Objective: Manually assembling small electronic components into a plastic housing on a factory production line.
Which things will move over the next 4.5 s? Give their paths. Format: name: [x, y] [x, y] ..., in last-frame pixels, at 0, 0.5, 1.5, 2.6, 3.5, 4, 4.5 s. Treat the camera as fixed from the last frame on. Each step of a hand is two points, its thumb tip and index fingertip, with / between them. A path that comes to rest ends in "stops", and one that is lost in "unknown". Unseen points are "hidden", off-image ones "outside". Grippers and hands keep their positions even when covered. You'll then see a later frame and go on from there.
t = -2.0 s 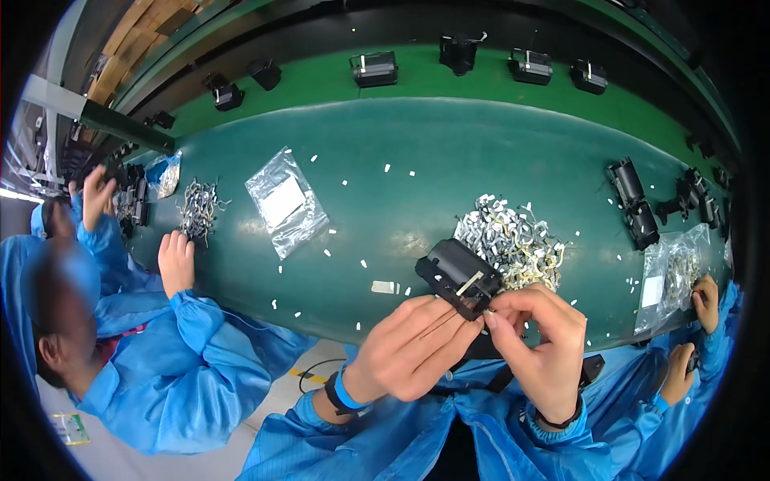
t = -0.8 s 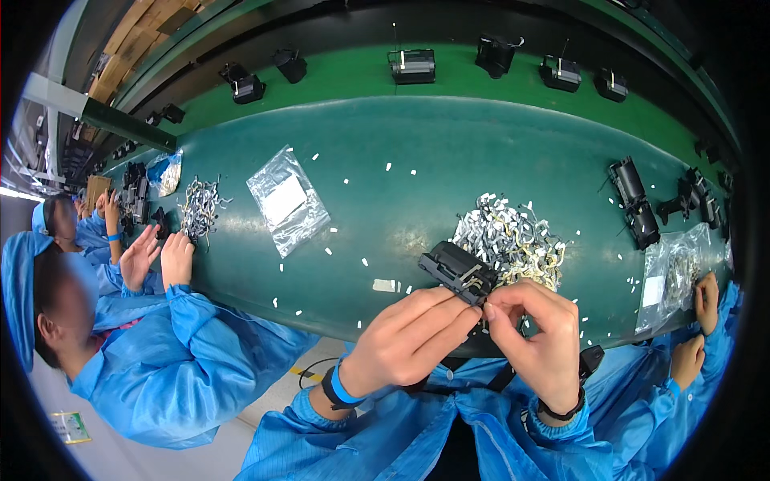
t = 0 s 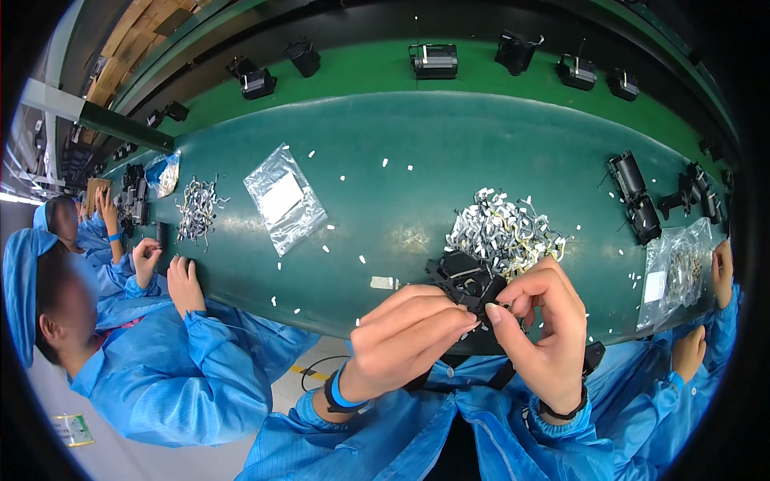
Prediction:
black plastic housing: [467, 283] [478, 304] [470, 300] [386, 337] [479, 58] [489, 56] [489, 56]
left hand: [464, 323]/[465, 311] [462, 335]/[458, 323] [460, 332]/[456, 326] [427, 396]/[411, 389] [464, 388]/[455, 389] [435, 321]/[428, 318] [465, 295]/[467, 265]
right hand: [490, 315]/[498, 301] [493, 346]/[487, 326] [502, 307]/[493, 264] [461, 352]/[432, 341] [501, 55]/[495, 43] [535, 240]/[541, 232] [539, 260]/[544, 255]

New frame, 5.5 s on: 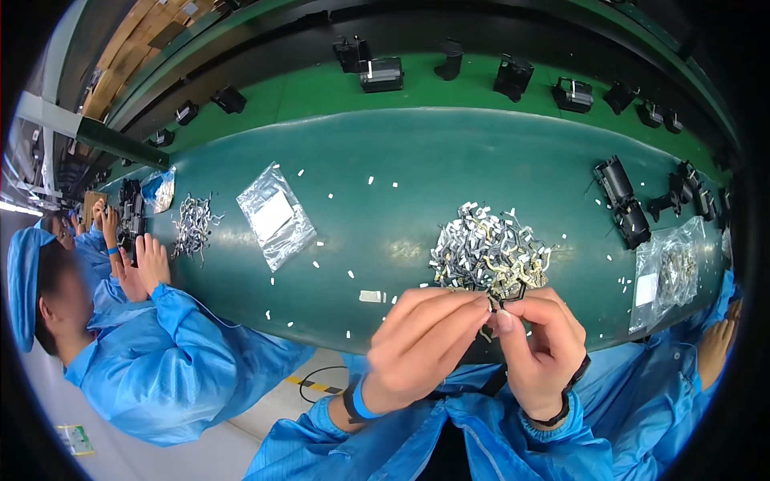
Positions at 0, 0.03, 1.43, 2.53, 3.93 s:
black plastic housing: [381, 76] [381, 76] [381, 76] [470, 79] [424, 347]
thin black and yellow flex cable: [505, 298] [505, 298] [486, 310] hidden [523, 340]
left hand: [474, 313]/[479, 300] [476, 312]/[478, 297] [474, 316]/[478, 297] [457, 83]/[466, 78] [471, 411]/[426, 265]
right hand: [495, 319]/[505, 307] [496, 318]/[506, 306] [495, 313]/[500, 305] [500, 323]/[509, 313] [530, 335]/[509, 340]

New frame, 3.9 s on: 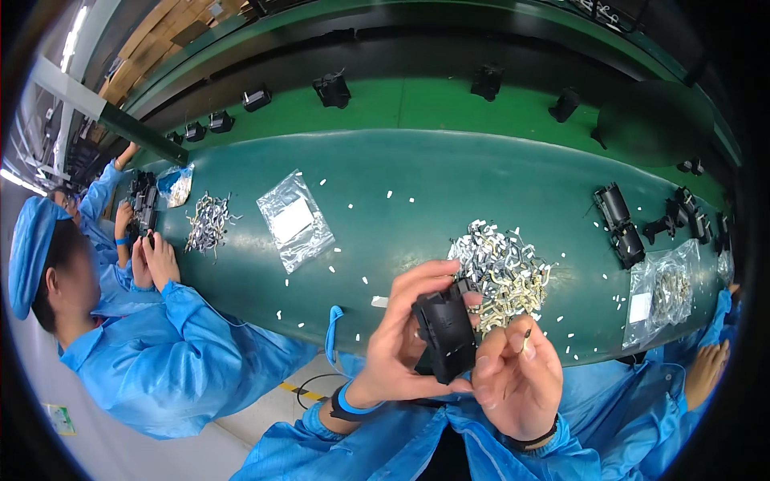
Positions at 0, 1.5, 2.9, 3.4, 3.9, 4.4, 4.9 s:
black plastic housing: [445, 332] [443, 310] [449, 302] [449, 305] [454, 303] [447, 313] [437, 305]
thin black and yellow flex cable: [526, 340] [493, 315] [495, 309] [485, 310] hidden hidden hidden
left hand: [478, 404]/[443, 268] [440, 328]/[461, 284] [439, 315]/[458, 278] [435, 314]/[462, 282] [407, 283]/[457, 271] [456, 311]/[444, 299] [446, 301]/[431, 297]
right hand: [532, 336]/[513, 340] [501, 326]/[515, 318] [500, 317]/[510, 311] [497, 312]/[498, 306] [494, 310]/[496, 302] [481, 333]/[491, 335] [466, 333]/[476, 312]

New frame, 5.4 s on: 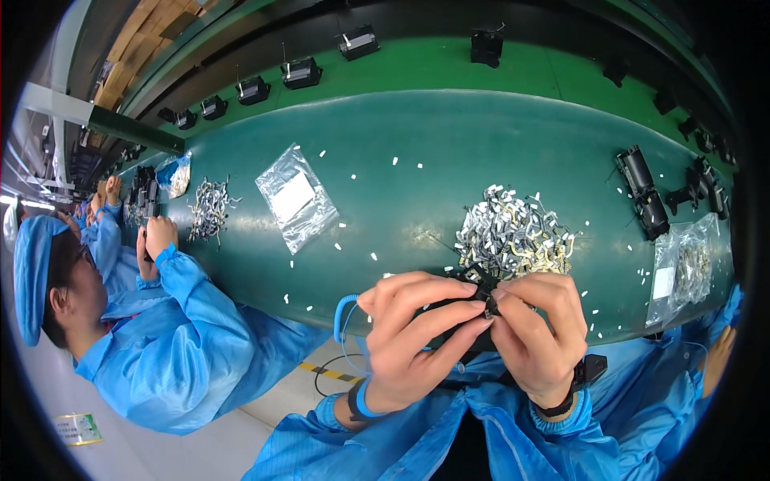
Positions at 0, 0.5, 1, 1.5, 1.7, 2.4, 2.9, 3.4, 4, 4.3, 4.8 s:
black plastic housing: [474, 295] [483, 296] [479, 303] [480, 303] [483, 303] [486, 305] [495, 309] [500, 314] [515, 297] [517, 298] [472, 272]
thin black and yellow flex cable: hidden hidden hidden hidden hidden hidden [500, 322] [506, 327] [529, 298] [530, 303] [508, 299]
left hand: [480, 320]/[472, 306] [476, 321]/[483, 299] [468, 311]/[472, 299] [466, 310]/[468, 293] [470, 307]/[476, 293] [469, 317]/[474, 304] [467, 327]/[474, 311] [477, 328]/[474, 320] [485, 314]/[494, 299] [485, 320]/[488, 303] [463, 333]/[476, 314]
right hand: [492, 312]/[498, 293] [496, 317]/[504, 297] [492, 317]/[499, 298] [494, 320]/[499, 302] [499, 319]/[501, 303] [495, 327]/[491, 313] [496, 344]/[514, 307] [515, 324]/[529, 316] [523, 300]/[518, 270] [524, 299]/[523, 268] [509, 324]/[519, 310]

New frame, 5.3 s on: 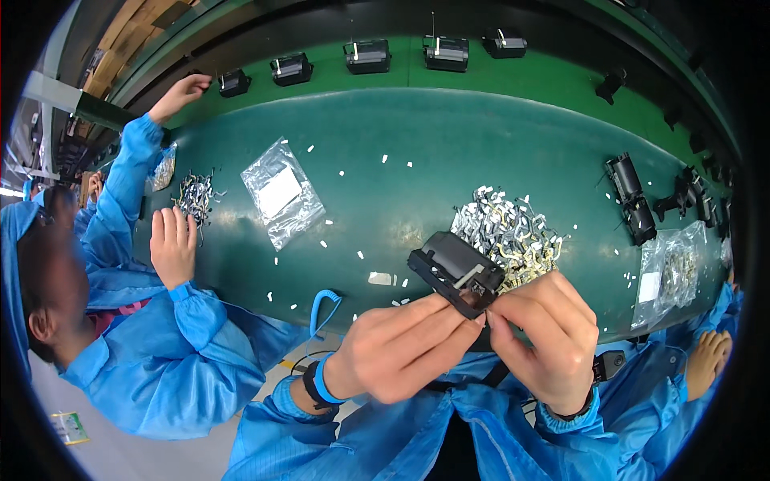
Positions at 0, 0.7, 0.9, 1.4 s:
black plastic housing: [457, 273] [458, 272] [464, 279] [473, 293]
left hand: [451, 337]/[469, 316] [460, 325]/[468, 309] [464, 324]/[470, 313] [455, 323]/[460, 315]
right hand: [497, 319]/[501, 301] [491, 314]/[496, 301] [493, 319]/[499, 311] [485, 330]/[485, 315]

